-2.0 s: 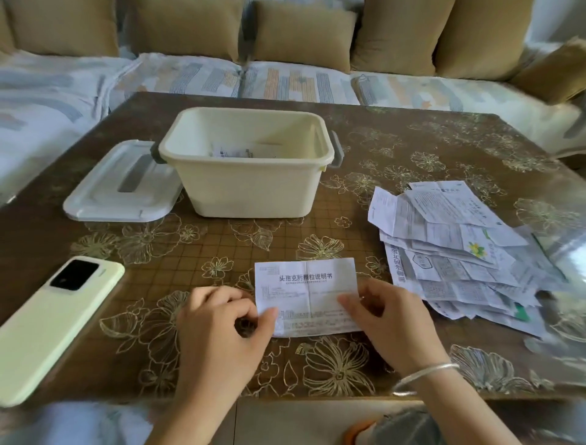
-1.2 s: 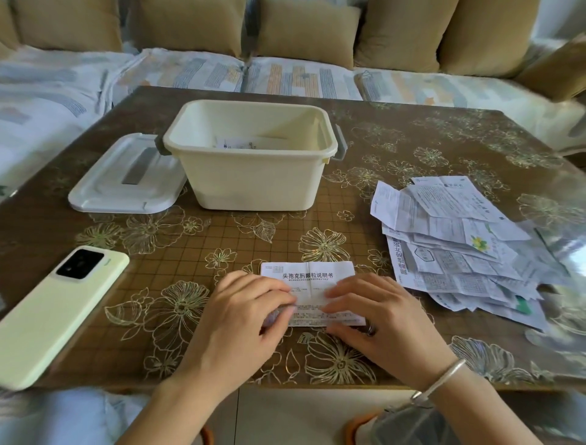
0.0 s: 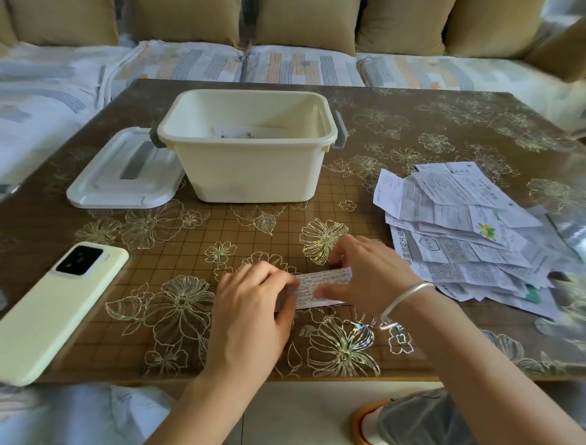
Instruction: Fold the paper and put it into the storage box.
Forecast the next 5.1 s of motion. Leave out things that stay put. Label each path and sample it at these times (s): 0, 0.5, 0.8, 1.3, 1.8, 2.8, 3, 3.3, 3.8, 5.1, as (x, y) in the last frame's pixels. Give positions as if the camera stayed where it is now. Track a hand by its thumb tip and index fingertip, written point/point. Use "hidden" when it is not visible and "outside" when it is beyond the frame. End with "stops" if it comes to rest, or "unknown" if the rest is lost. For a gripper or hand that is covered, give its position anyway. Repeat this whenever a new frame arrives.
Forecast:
white leaflet with black title: (311, 289) (310, 286) (290, 282) (280, 292) (278, 272) (237, 144) (234, 147) (225, 150) (228, 142) (241, 145)
left hand: (294, 294)/(295, 285) (311, 296)/(303, 277) (299, 297)/(294, 281) (274, 311)/(270, 305) (267, 264)/(267, 261) (215, 154)/(223, 157) (212, 163)/(230, 159) (206, 125)/(206, 134) (204, 95)/(224, 105) (226, 168)/(234, 143)
right hand: (309, 287)/(327, 257) (329, 251)/(329, 274) (314, 296)/(296, 290) (301, 322)/(286, 302) (281, 268)/(284, 263) (241, 125)/(246, 126) (237, 132)/(241, 132) (221, 143)/(229, 147) (230, 128)/(229, 135) (255, 145)/(250, 147)

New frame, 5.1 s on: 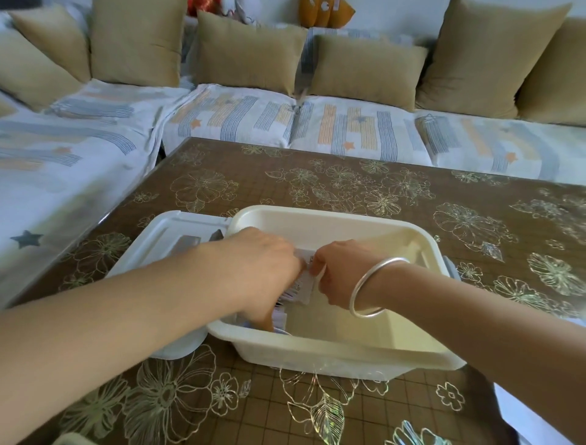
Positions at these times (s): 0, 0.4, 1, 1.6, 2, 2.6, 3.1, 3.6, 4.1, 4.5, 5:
white leaflet with black title: (302, 275) (297, 274) (296, 276) (283, 280) (283, 280) (283, 280) (283, 280) hidden hidden hidden hidden
small white leaflet with dark logo: outside outside outside outside outside outside (574, 435) outside outside outside outside
left hand: (281, 319)/(295, 272) (283, 299)/(297, 282) (275, 309)/(291, 288) (297, 252)/(294, 264) (519, 335)/(528, 358) outside outside/(465, 431) outside outside outside outside
right hand: (322, 282)/(314, 276) (313, 291)/(301, 289) (317, 285)/(297, 292) (322, 280)/(298, 287) (567, 347)/(547, 350) outside outside outside outside outside outside

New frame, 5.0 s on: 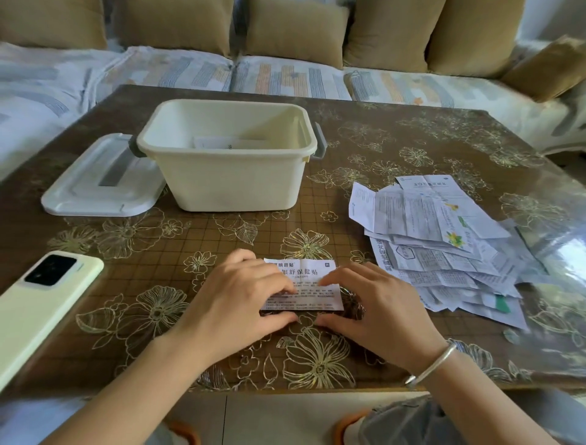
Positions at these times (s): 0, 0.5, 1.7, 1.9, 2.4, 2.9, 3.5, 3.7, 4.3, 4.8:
small white leaflet with dark logo: (302, 285) (301, 271) (292, 263) (283, 263) (283, 268) (276, 264) (222, 141) (224, 114) (219, 146) (207, 160)
left hand: (300, 321)/(297, 293) (293, 269)/(295, 262) (303, 275)/(298, 260) (301, 280)/(287, 228) (270, 274)/(265, 276) (273, 282)/(267, 272) (205, 127)/(215, 127) (167, 96)/(194, 106) (191, 147)/(205, 156) (188, 146)/(204, 159)
right hand: (312, 317)/(320, 285) (327, 261)/(327, 262) (304, 249)/(305, 259) (309, 281)/(292, 268) (295, 288)/(285, 278) (289, 264)/(294, 273) (241, 145)/(239, 144) (237, 114)/(235, 115) (232, 143)/(231, 148) (208, 145)/(213, 151)

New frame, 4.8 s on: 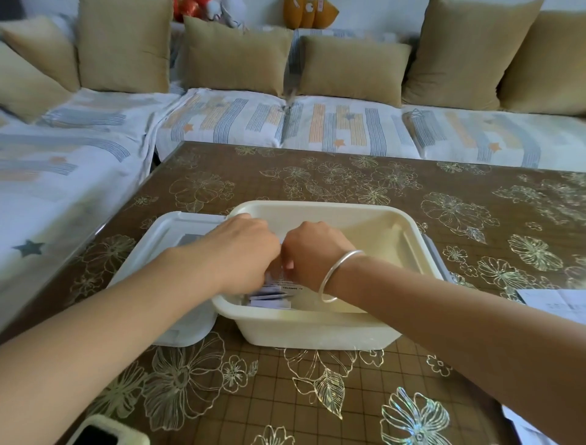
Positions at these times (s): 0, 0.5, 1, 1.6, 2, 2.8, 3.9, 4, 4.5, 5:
cream plastic storage box: (325, 276) (323, 280) (320, 371) outside stops
small white leaflet with dark logo: (280, 274) (281, 262) (265, 368) stops
left hand: (260, 260)/(276, 272) (317, 329)/(315, 302) (331, 429)/(318, 427) outside outside outside outside outside outside outside
right hand: (282, 255)/(287, 260) (307, 253)/(291, 257) (472, 339)/(448, 342) outside outside/(546, 414) outside outside outside outside outside

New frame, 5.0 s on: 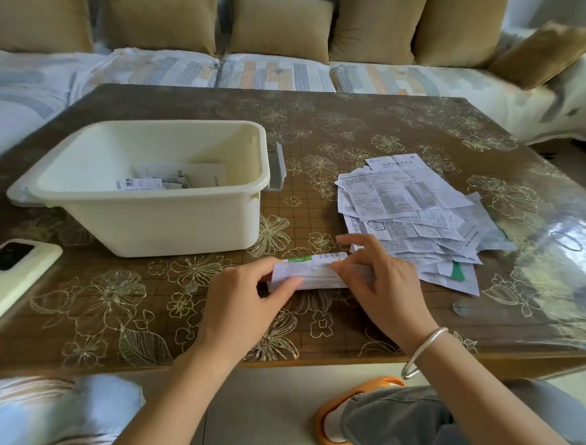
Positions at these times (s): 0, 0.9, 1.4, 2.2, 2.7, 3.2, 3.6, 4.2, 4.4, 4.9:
leaflet with yellow-green flower print: (316, 272) (313, 271) (311, 268) (287, 274) (294, 274) (217, 136) (186, 175) (193, 179) (187, 187) (186, 186)
left hand: (305, 275)/(295, 268) (296, 278)/(300, 268) (315, 278)/(304, 257) (290, 292)/(283, 247) (275, 281)/(271, 287) (130, 91)/(151, 103) (132, 165)/(159, 174) (138, 176)/(156, 187) (138, 171)/(156, 184) (137, 174)/(149, 186)
right hand: (332, 259)/(338, 240) (309, 276)/(319, 240) (315, 277)/(335, 257) (316, 307)/(292, 283) (295, 303)/(297, 286) (229, 134)/(229, 130) (186, 149)/(179, 153) (186, 157)/(181, 157) (179, 165)/(175, 167) (185, 162)/(181, 159)

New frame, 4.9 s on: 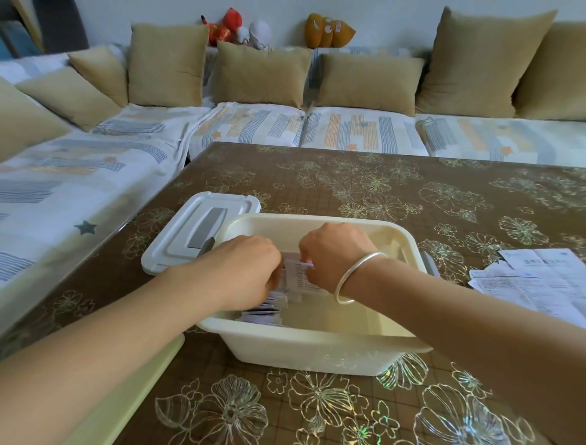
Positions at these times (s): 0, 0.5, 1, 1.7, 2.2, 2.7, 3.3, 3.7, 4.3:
leaflet with yellow-green flower print: (302, 275) (294, 278) (273, 273) (269, 268) stops
white leaflet with dense small print: (537, 292) (537, 292) (537, 292) (537, 292) (482, 334) (456, 363) (444, 414) (430, 402) (430, 405)
left hand: (266, 270)/(273, 280) (260, 282)/(271, 293) (261, 243)/(263, 264) (396, 257)/(419, 266) (519, 389)/(540, 378) outside/(513, 442) outside outside outside
right hand: (310, 256)/(303, 248) (301, 256)/(296, 249) (278, 268)/(276, 265) (497, 253)/(476, 253) (544, 440)/(530, 390) outside/(526, 429) outside outside/(505, 442) outside

